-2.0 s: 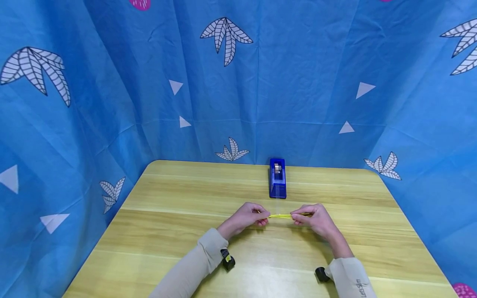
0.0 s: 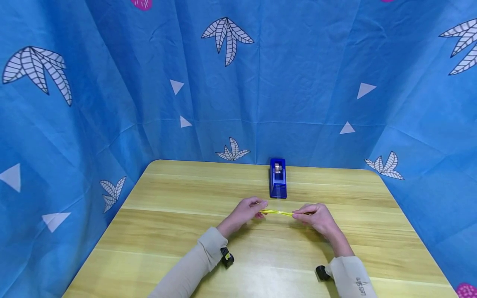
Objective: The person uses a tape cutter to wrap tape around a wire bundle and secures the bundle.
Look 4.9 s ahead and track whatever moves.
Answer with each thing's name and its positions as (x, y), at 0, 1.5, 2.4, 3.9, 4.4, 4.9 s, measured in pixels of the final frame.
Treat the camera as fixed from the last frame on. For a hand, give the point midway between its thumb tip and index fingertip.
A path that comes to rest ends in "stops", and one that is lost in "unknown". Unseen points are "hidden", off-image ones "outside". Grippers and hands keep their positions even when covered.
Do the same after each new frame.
right hand: (294, 214) (298, 204) (296, 208) (293, 208) stops

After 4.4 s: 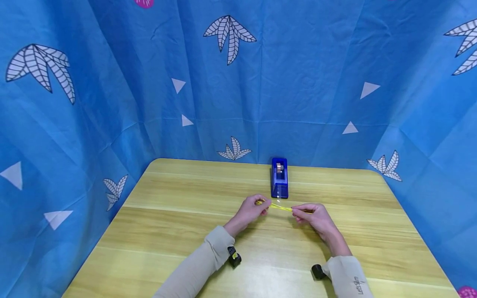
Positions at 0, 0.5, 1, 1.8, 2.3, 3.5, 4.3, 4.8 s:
right hand: (293, 210) (293, 209) (297, 200) (294, 207) (293, 208) (295, 206) (295, 204) (298, 201)

